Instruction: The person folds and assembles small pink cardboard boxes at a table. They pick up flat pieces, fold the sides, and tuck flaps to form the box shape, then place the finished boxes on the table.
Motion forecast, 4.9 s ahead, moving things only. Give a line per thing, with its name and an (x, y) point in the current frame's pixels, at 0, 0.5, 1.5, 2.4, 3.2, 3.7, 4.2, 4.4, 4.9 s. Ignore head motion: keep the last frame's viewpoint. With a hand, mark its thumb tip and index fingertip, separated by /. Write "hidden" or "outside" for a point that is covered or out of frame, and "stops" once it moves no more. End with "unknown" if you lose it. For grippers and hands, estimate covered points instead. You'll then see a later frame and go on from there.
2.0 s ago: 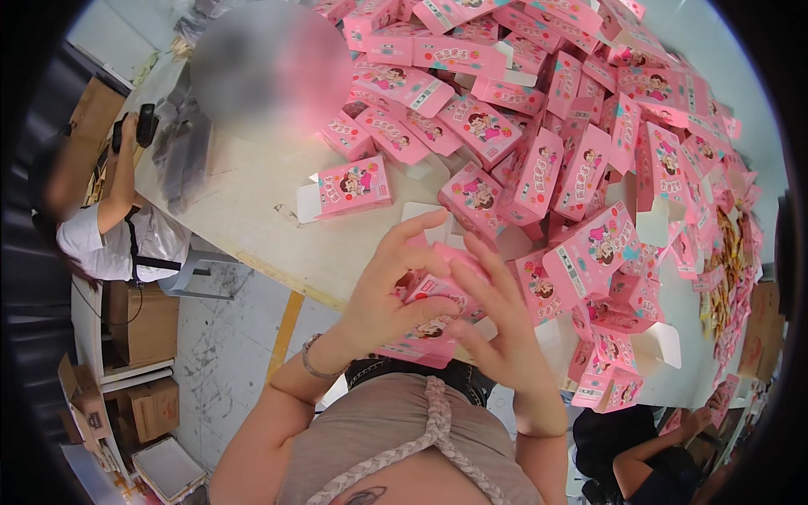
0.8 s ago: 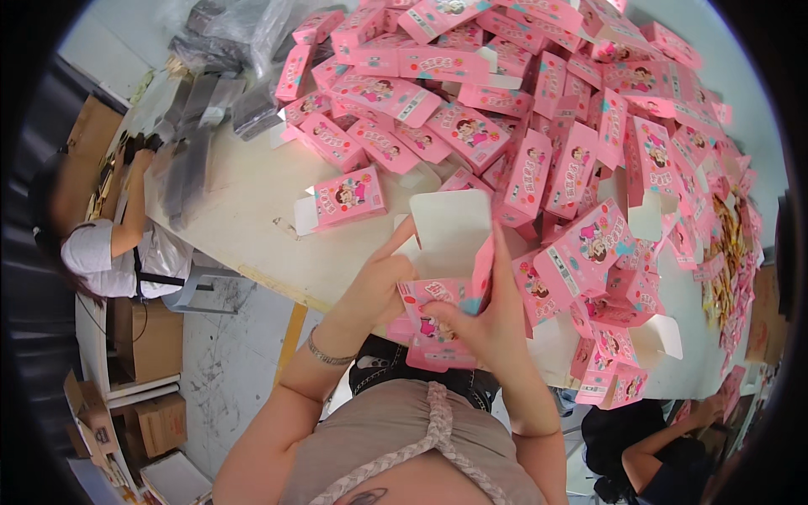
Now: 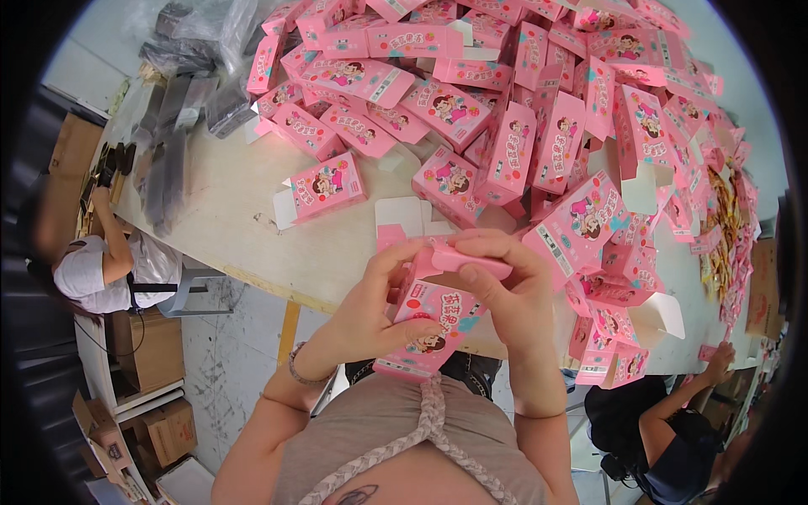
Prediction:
pink cardboard box: (399, 225) (399, 225) (444, 268) (422, 292) (589, 21) stops
pink cardboard box: hidden hidden (431, 339) (431, 339) (426, 271) (445, 255) (442, 289) (430, 296) (427, 301)
left hand: (436, 331)/(425, 252) (406, 301)/(400, 248) (422, 252)/(419, 191) (435, 318)/(412, 248) (392, 237)/(372, 207) (413, 240)/(414, 167) (451, 307)/(435, 235) (450, 316)/(423, 229) (441, 317)/(423, 241)
right hand: (471, 268)/(456, 248) (472, 311)/(478, 251) (439, 270)/(487, 192) (446, 306)/(435, 273) (441, 301)/(447, 267) (436, 295)/(485, 188) (466, 249)/(487, 220) (450, 257)/(452, 238) (457, 266)/(454, 239)

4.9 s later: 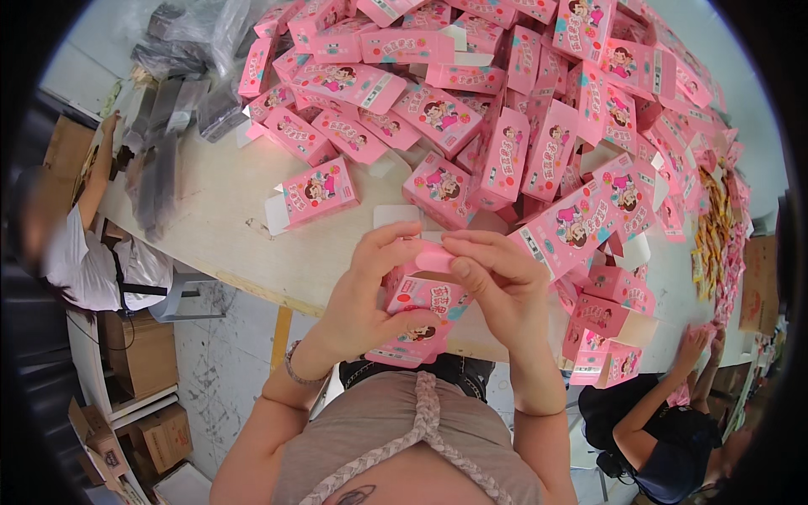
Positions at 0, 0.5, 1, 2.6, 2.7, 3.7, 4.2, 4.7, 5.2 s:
pink cardboard box: (420, 307) (427, 251) hidden hidden hidden hidden hidden hidden hidden
pink cardboard box: (417, 331) (417, 331) (421, 281) (426, 323) (423, 322) hidden hidden hidden hidden
pink cardboard box: hidden hidden hidden (424, 243) (424, 243) (424, 243) (424, 243) (410, 282) (453, 374)
pile of pink boxes: (524, 126) (524, 126) (524, 126) (524, 126) (524, 126) (542, 148) (522, 147) (509, 165) (509, 165)
left hand: (435, 322)/(416, 247) (382, 267)/(363, 222) (387, 271)/(372, 232) (432, 328)/(430, 275) (434, 327)/(436, 279) (601, 270)/(637, 217) (546, 261)/(578, 235) (375, 290)/(349, 245) (463, 379)/(454, 291)
right hand: (451, 271)/(447, 244) (439, 269)/(432, 224) (435, 277)/(463, 245) (451, 313)/(439, 283) (450, 320)/(438, 289) (641, 281)/(665, 276) (591, 355)/(597, 342) (425, 309)/(457, 258) (470, 408)/(484, 394)

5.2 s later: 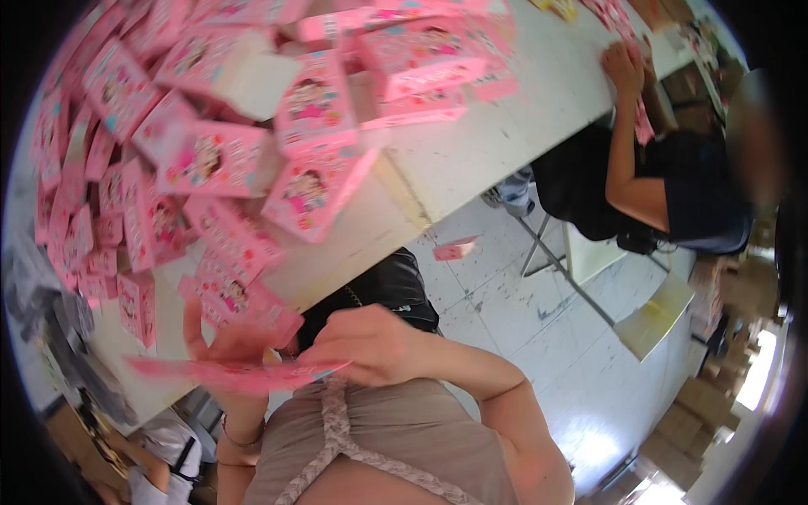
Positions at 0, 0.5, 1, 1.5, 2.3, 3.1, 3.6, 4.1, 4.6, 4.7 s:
pink cardboard box: (240, 372) (523, 223) (516, 211) (526, 211) (198, 347) (225, 363) (210, 369) hidden hidden hidden
pink cardboard box: (240, 303) (240, 303) (240, 303) (240, 303) (240, 303) (240, 303) (240, 303) (240, 303) (221, 331) (213, 341)
left hand: (259, 367)/(191, 298) (475, 243)/(454, 231) (473, 222)/(494, 201) (484, 218)/(492, 210) (149, 340)/(140, 329) (230, 354)/(197, 309) (208, 374)/(151, 337) (210, 349)/(174, 332) (196, 346)/(193, 331) (180, 344)/(186, 329)
right hand: (323, 375)/(311, 356) (456, 274)/(454, 275) (443, 237)/(441, 237) (438, 230)/(436, 224) (219, 353)/(208, 342) (203, 312)/(198, 289) (174, 345)/(148, 335) (274, 372)/(227, 321) (234, 324)/(220, 292) (223, 345)/(205, 325)

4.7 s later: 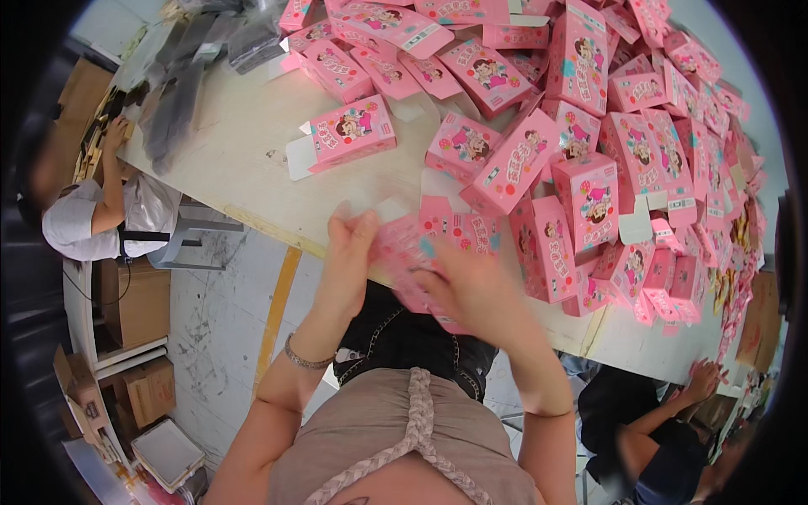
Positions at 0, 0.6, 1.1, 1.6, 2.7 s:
pink cardboard box: (410, 259) (467, 243) (437, 308) (493, 244) hidden
pink cardboard box: (461, 230) (461, 230) (461, 230) (461, 230) (444, 127)
left hand: (360, 214)/(356, 203) (474, 326)/(421, 188) (448, 325)/(412, 235) (364, 276)/(347, 203) (430, 83)/(436, 83)
right hand: (423, 275)/(427, 245) (447, 294)/(503, 215) (465, 274)/(459, 253) (467, 334)/(468, 274) (506, 230)/(495, 136)

